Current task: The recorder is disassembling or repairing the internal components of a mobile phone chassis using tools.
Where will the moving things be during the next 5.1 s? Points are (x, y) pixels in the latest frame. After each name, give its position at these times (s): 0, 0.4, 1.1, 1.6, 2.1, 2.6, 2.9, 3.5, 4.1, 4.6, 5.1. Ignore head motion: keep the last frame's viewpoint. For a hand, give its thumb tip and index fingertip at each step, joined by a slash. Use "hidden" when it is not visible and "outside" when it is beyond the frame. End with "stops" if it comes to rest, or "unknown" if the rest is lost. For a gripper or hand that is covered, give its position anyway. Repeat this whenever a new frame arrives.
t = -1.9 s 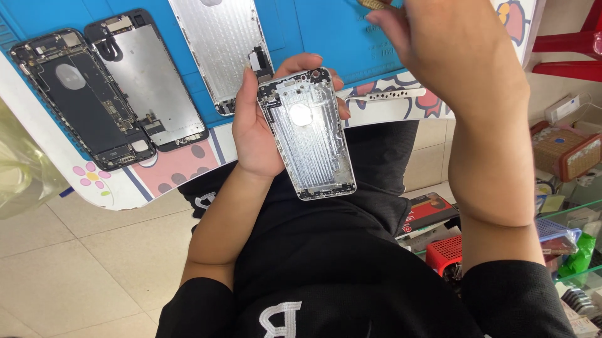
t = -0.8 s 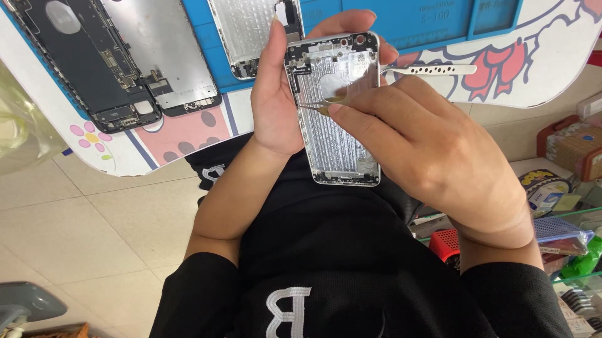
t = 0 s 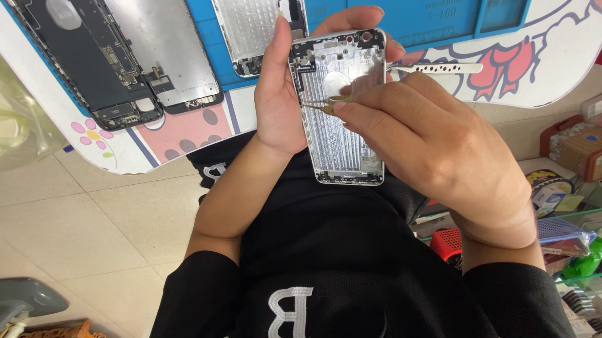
silver phone back housing: (342, 108) (342, 106) (340, 105) (341, 105) (339, 100) (339, 96) (335, 108) (331, 108) (336, 109) (334, 104) (340, 105)
brass precision screwdriver: (339, 111) (337, 110) (332, 108) (331, 108) (327, 106) (327, 101) (327, 101) (308, 100) hidden hidden hidden
left hand: (274, 18)/(362, 33) (273, 17)/(361, 33) (273, 15)/(360, 34) (273, 16)/(361, 30) (270, 13)/(356, 17) (267, 11)/(357, 16) (268, 10)/(361, 19) (261, 10)/(349, 18) (264, 13)/(360, 19) (261, 9)/(356, 15) (264, 10)/(355, 21)
right hand: (366, 130)/(340, 104) (363, 128)/(338, 104) (354, 126)/(334, 105) (351, 124)/(333, 103) (349, 118)/(328, 99) (343, 113)/(326, 95) (332, 110)/(346, 99) (351, 107)/(297, 92) (341, 115)/(282, 87) (339, 111)/(283, 81) (350, 109)/(304, 82)

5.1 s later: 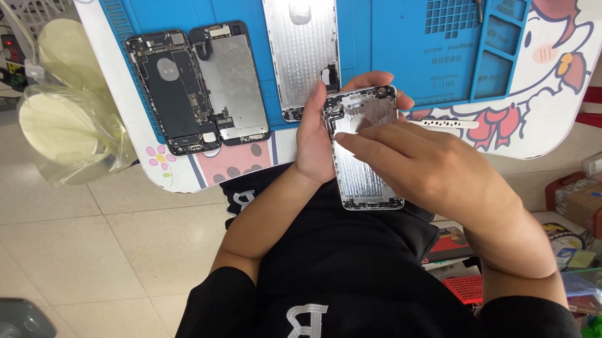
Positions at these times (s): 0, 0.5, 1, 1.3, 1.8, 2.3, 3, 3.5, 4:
silver phone back housing: (366, 149) (367, 149) (367, 149) (370, 149) (367, 152) (369, 146) (403, 174) (391, 176) (371, 149)
brass precision screwdriver: hidden (386, 140) (407, 141) (422, 145) (440, 154) (374, 150) (405, 170) (400, 185) (372, 155)
left hand: (312, 77)/(381, 90) (316, 80)/(387, 86) (316, 79)/(386, 86) (317, 81)/(388, 86) (318, 78)/(385, 88) (313, 79)/(385, 92) (358, 100)/(430, 133) (339, 91)/(432, 126) (331, 72)/(397, 91)
right hand: (376, 154)/(345, 133) (385, 148)/(379, 125) (396, 144)/(401, 123) (403, 144)/(412, 124) (416, 150)/(432, 133) (374, 158)/(375, 142) (401, 177)/(416, 163) (397, 191)/(414, 180) (379, 166)/(378, 149)

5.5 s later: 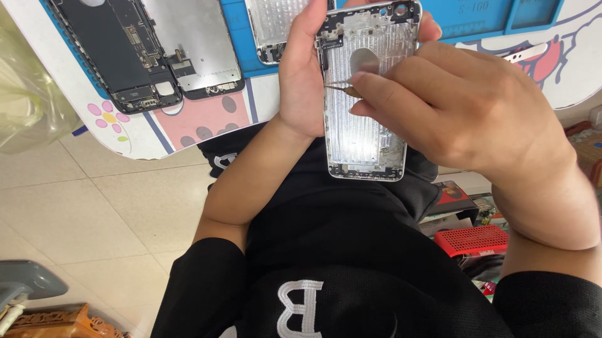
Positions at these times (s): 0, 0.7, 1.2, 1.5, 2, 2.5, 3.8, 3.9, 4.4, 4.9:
silver phone back housing: (368, 93) (368, 92) (371, 91) (370, 92) (370, 98) (390, 80) (370, 74) (366, 68) (358, 39) (345, 28)
brass precision screwdriver: (357, 93) (359, 88) (372, 85) (394, 86) outside hidden outside outside outside outside
left hand: outside/(394, 30) outside/(396, 18) (318, 1)/(399, 23) outside/(398, 23) outside/(397, 10) outside/(408, 11) (310, 3)/(387, 22) (305, 2)/(385, 17) outside/(387, 3) outside/(384, 3)
right hand: (371, 105)/(361, 76) (364, 103)/(355, 68) (370, 103)/(365, 70) (384, 98)/(383, 62) outside outside (485, 5)/outside (485, 11)/outside outside outside

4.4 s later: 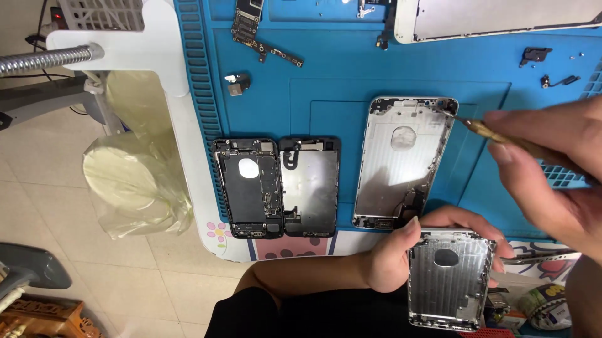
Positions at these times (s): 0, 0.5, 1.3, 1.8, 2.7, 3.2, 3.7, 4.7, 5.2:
silver phone back housing: (450, 279) (443, 271) (439, 273) (451, 281) (485, 287) (489, 278) stops
brass precision screwdriver: (519, 143) (373, 5) (426, 25) (549, 175) (571, 199) (580, 210) (570, 203) (571, 205) (568, 215)
left hand: (412, 217)/(477, 241) (414, 214)/(476, 243) (408, 215)/(470, 243) (413, 216)/(472, 244) (428, 221)/(494, 242) (432, 212)/(497, 239) stops
right hand: (496, 148)/(500, 115) (420, 34)/(391, 3) (412, 39)/(396, 3) (533, 179)/(551, 162) (558, 229)/(562, 197) (577, 218)/(591, 189) (574, 216)/(576, 178) (568, 212)/(580, 185) (576, 228)/(587, 216)

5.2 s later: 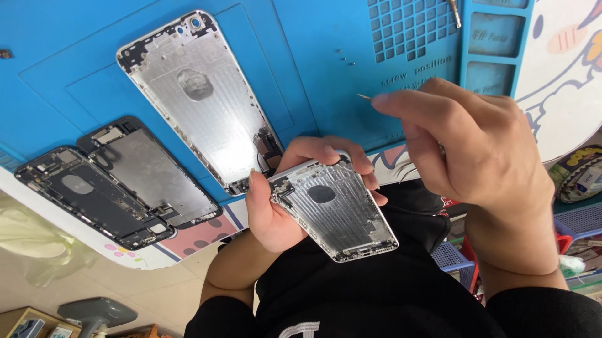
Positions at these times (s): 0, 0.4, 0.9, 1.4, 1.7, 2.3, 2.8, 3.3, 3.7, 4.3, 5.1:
silver phone back housing: (335, 208) (337, 215) (340, 213) (350, 209) (401, 189) (406, 184) (438, 173) (433, 179) (435, 171) (437, 169) (508, 105)
brass precision screwdriver: (386, 104) (418, 175) (403, 211) (406, 203) (453, 195) hidden hidden hidden hidden hidden (551, 162)
small black flex cable: (284, 194) (284, 194) (284, 194) (284, 194) (284, 194) (411, 154) (454, 161) (441, 163) (442, 174) (466, 197) (375, 168)
left hand: (247, 167)/(329, 165) (249, 168)/(331, 169) (251, 169)/(336, 166) (288, 222)/(346, 154) (362, 224)/(337, 144) (411, 186)/(411, 163) (442, 190)/(437, 189) (437, 190)/(426, 178) (435, 201)/(432, 187) (462, 224)/(474, 239) (369, 201)/(373, 188)
right hand: (409, 113)/(392, 98) (415, 191)/(398, 192) (392, 237)/(391, 224) (399, 219)/(405, 220) (442, 213)/(447, 214) (426, 236)/(428, 232) (448, 228)/(442, 222) (453, 233)/(442, 225) (450, 225)/(439, 217) (462, 224)/(453, 223) (542, 150)/(534, 161)

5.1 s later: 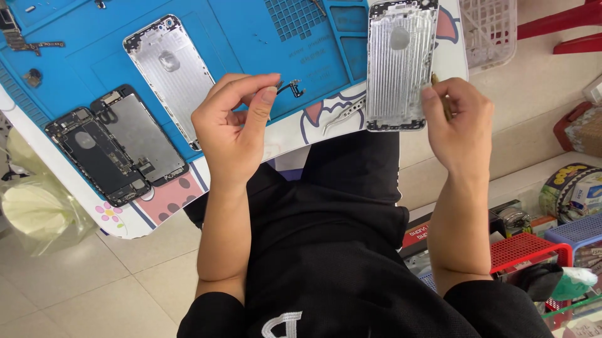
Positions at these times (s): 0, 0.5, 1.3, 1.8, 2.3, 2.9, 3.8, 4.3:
silver phone back housing: (400, 64) (418, 49) (417, 53) (417, 53) (417, 53) (417, 53) hidden hidden
brass precision screwdriver: (442, 98) (484, 67) (265, 113) (257, 119) (165, 20) outside outside outside
small black flex cable: (290, 87) (260, 109) (206, 116) (192, 107) (174, 81) stops
left hand: (274, 89)/(273, 77) (241, 118)/(237, 105) (197, 133)/(189, 124) (192, 129)/(168, 110) (147, 97)/(112, 57) (111, 73)/(60, 28) (114, 62)/(72, 28) (66, 36)/(21, 1)
right hand: (431, 88)/(434, 102) (460, 65)/(462, 52) (282, 128)/(254, 103) (258, 120)/(246, 102) (188, 19)/(157, 3) outside outside outside

